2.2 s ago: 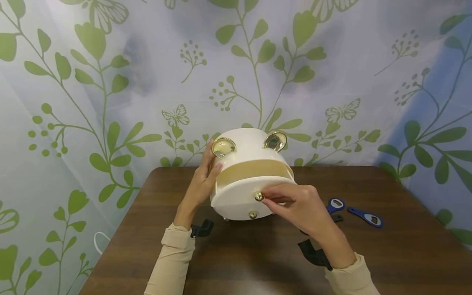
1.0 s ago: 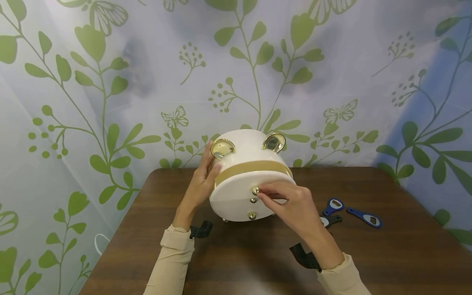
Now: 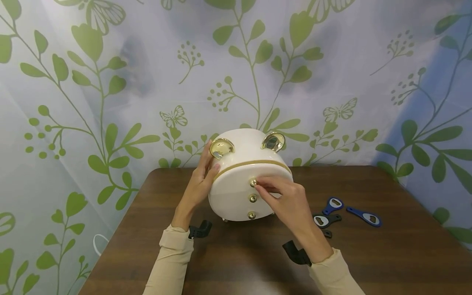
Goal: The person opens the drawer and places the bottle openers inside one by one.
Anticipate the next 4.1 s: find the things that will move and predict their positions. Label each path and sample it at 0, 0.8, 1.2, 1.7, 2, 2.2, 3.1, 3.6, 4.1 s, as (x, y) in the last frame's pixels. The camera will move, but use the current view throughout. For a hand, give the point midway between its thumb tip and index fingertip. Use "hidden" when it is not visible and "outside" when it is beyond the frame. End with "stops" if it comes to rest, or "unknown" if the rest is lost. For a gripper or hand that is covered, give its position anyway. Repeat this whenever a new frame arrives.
right hand: (260, 187) (258, 181) (258, 181) (258, 182) (258, 188) (257, 191) (256, 200) stops

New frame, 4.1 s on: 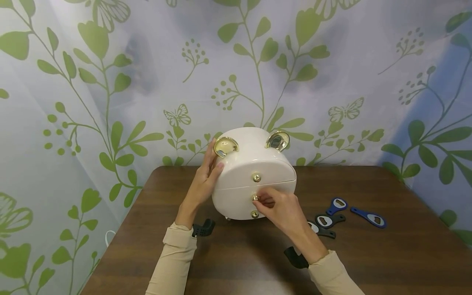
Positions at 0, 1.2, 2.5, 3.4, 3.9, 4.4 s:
white rectangular drawer with gold knob: (255, 197) (255, 201) (257, 208) stops
right hand: (259, 203) (261, 205) (264, 216) (275, 212) (317, 185) (340, 179)

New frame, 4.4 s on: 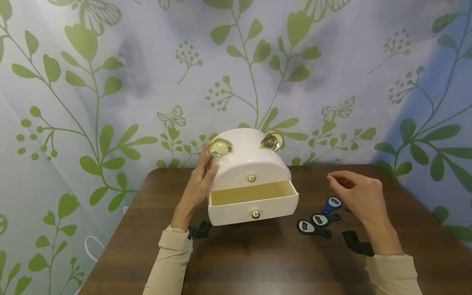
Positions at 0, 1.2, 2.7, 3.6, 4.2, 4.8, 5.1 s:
blue bottle opener: (364, 215) (364, 215) (364, 214) (362, 210) (361, 207) (357, 194) (354, 187)
right hand: (333, 178) (370, 191) (377, 216) (375, 213) (374, 210) (369, 198) (365, 192)

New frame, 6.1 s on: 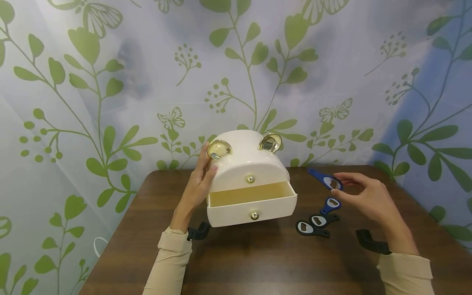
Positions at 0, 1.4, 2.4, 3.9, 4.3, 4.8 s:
blue bottle opener: (326, 179) (288, 193) (273, 203) stops
right hand: (337, 183) (302, 197) (289, 197) (306, 189) (311, 186) (321, 183)

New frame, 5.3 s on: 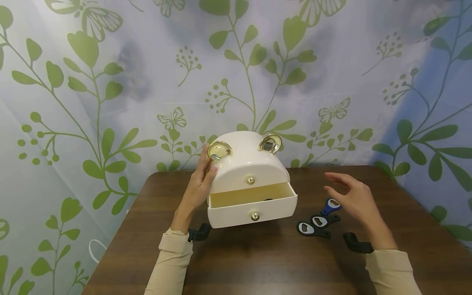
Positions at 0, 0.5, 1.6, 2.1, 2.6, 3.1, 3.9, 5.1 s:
right hand: (329, 182) (336, 184) (343, 195) (341, 202) (340, 203) (339, 205) (335, 208) (333, 209)

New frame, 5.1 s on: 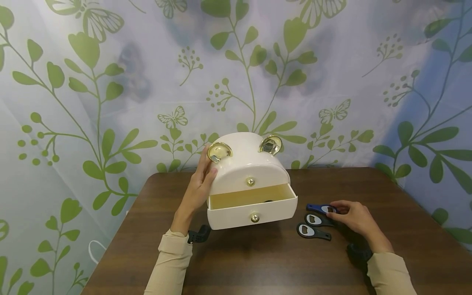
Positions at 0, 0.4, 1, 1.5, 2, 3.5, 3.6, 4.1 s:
blue bottle opener: (322, 209) (323, 206) (323, 198) (320, 188) (320, 182) (304, 178) (299, 180) (284, 186)
right hand: (333, 210) (333, 206) (333, 197) (332, 189) (332, 183) (318, 181) (314, 182) (298, 189)

